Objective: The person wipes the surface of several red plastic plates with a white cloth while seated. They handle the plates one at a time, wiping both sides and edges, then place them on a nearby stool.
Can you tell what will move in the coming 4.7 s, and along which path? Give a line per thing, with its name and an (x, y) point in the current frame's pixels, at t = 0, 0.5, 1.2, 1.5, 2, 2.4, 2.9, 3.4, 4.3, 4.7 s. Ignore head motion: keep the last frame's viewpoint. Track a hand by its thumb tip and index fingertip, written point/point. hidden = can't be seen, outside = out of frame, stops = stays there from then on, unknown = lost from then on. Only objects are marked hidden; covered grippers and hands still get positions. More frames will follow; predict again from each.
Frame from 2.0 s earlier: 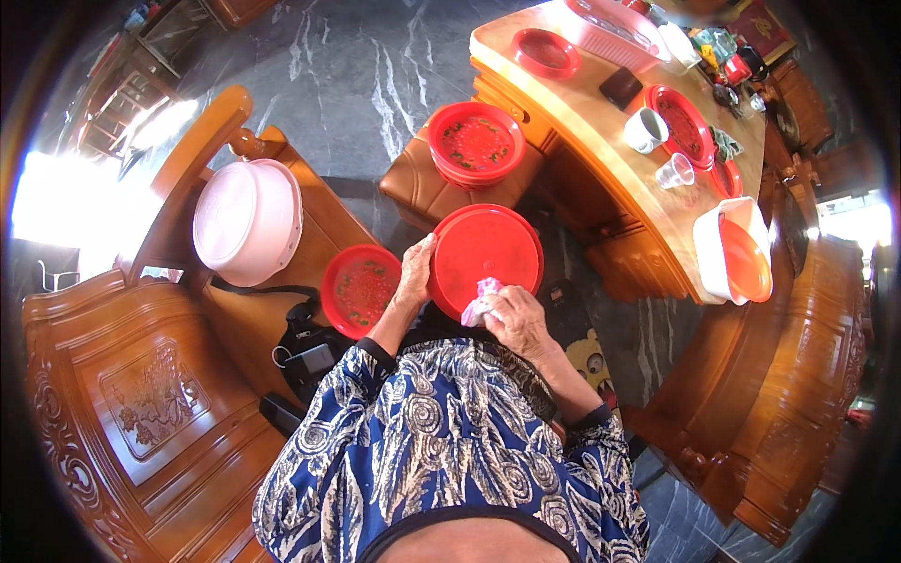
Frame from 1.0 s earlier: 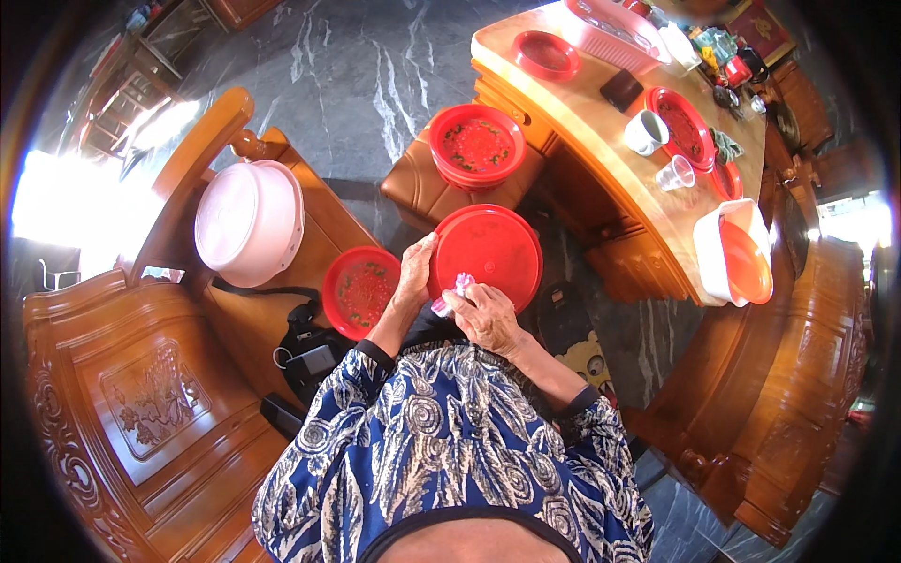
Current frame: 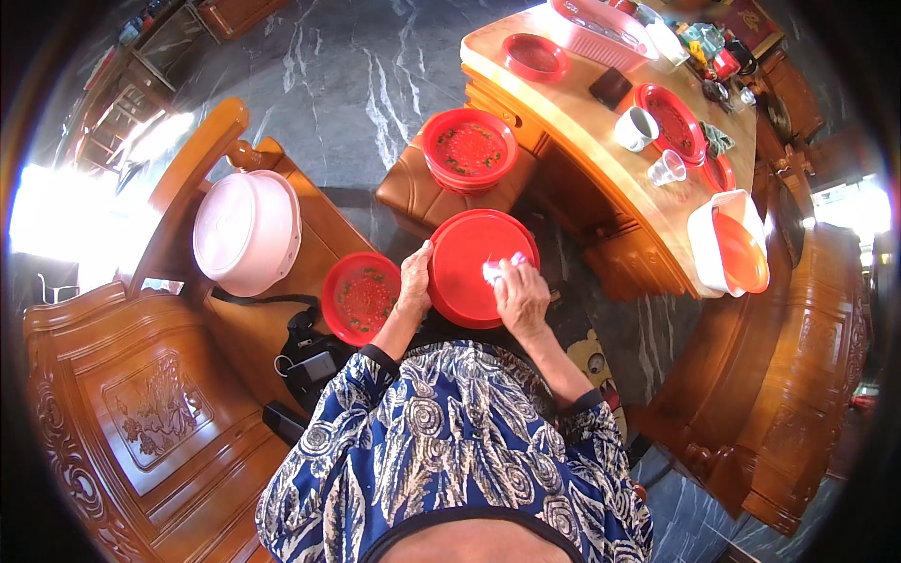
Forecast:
red plastic plate: (483, 267) (485, 269) (486, 266) (485, 275) (479, 285) (480, 285) (474, 290) (469, 290) (478, 277) (475, 281)
white and pink cloth: (501, 269) (434, 265) (477, 254) (449, 244) (516, 240) (466, 237) (482, 236) (514, 273) (451, 224) (514, 249)
left hand: (427, 243)/(440, 243) (427, 245)/(441, 247) (433, 239)/(454, 244) (426, 246)/(449, 247) (427, 257)/(440, 267) (430, 216)/(454, 236) (418, 257)/(436, 269) (425, 251)/(435, 248) (418, 246)/(435, 254) (416, 260)/(428, 267)
right hand: (501, 280)/(506, 260) (440, 276)/(439, 256) (475, 267)/(484, 248) (458, 252)/(462, 240) (520, 242)/(525, 246) (472, 247)/(475, 236) (485, 236)/(493, 242) (520, 271)/(528, 269) (458, 230)/(464, 221) (517, 249)/(527, 249)

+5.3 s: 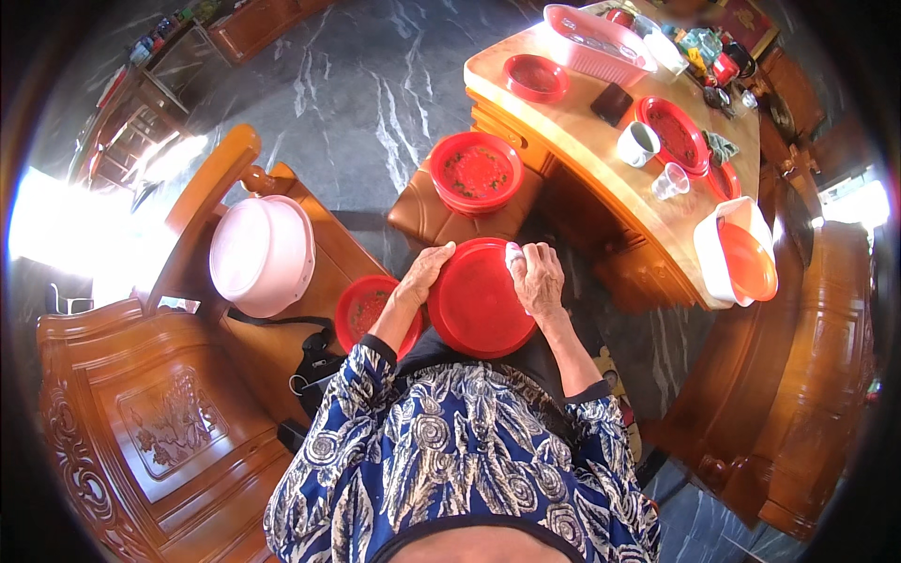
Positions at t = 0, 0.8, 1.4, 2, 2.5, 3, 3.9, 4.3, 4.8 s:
white and pink cloth: (514, 256) (470, 250) (532, 239) (521, 241) (492, 261) (540, 250) (480, 274) (535, 242) (533, 249)
left hand: (451, 243)/(463, 255) (447, 257)/(456, 273) (452, 277)/(455, 294) (455, 276)/(465, 282) (456, 280)/(464, 298) (451, 318)/(458, 311) (456, 284)/(473, 283) (463, 295)/(460, 299) (447, 272)/(466, 278)
right hand: (515, 259)/(524, 256) (471, 258)/(478, 235) (538, 237)/(529, 242) (519, 247)/(527, 231) (489, 271)/(497, 247) (543, 250)/(533, 248) (489, 275)/(498, 264) (543, 243)/(535, 239) (537, 250)/(533, 243)

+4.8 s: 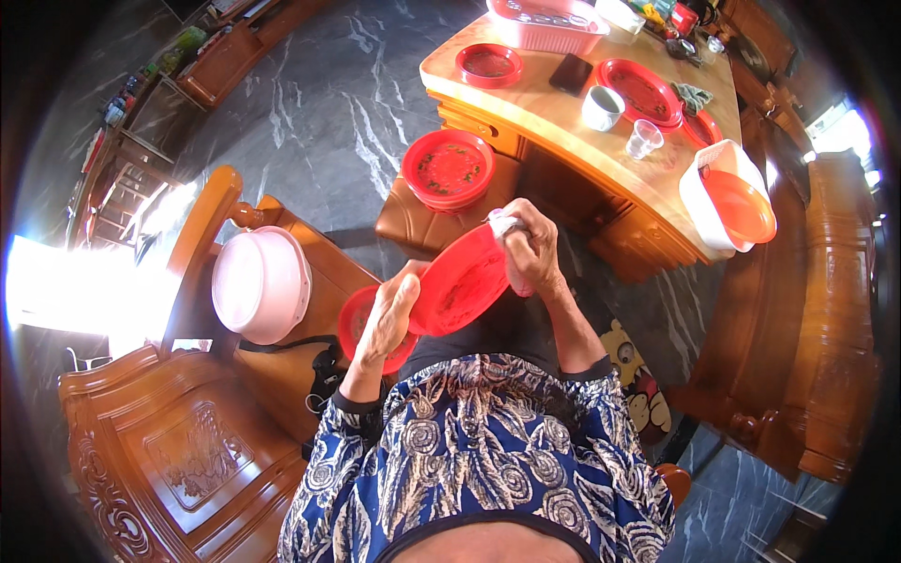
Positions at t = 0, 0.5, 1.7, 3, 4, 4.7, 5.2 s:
red plastic plate: (462, 279) (468, 265) (460, 284) (459, 262) (420, 161) (428, 171) (424, 171)
white and pink cloth: (504, 234) (438, 280) (451, 272) (509, 276) (484, 341) stops
left hand: (414, 273)/(439, 275) (418, 274)/(447, 277) (435, 286)/(432, 298) (391, 288)/(402, 265) (443, 200)/(446, 189) (445, 210)/(447, 197) (345, 319)/(337, 316)
right hand: (508, 234)/(503, 228) (442, 281)/(454, 256) (463, 279)/(456, 251) (518, 244)/(489, 244) (493, 304)/(473, 314) (508, 321)/(490, 327) (494, 325)/(483, 317)

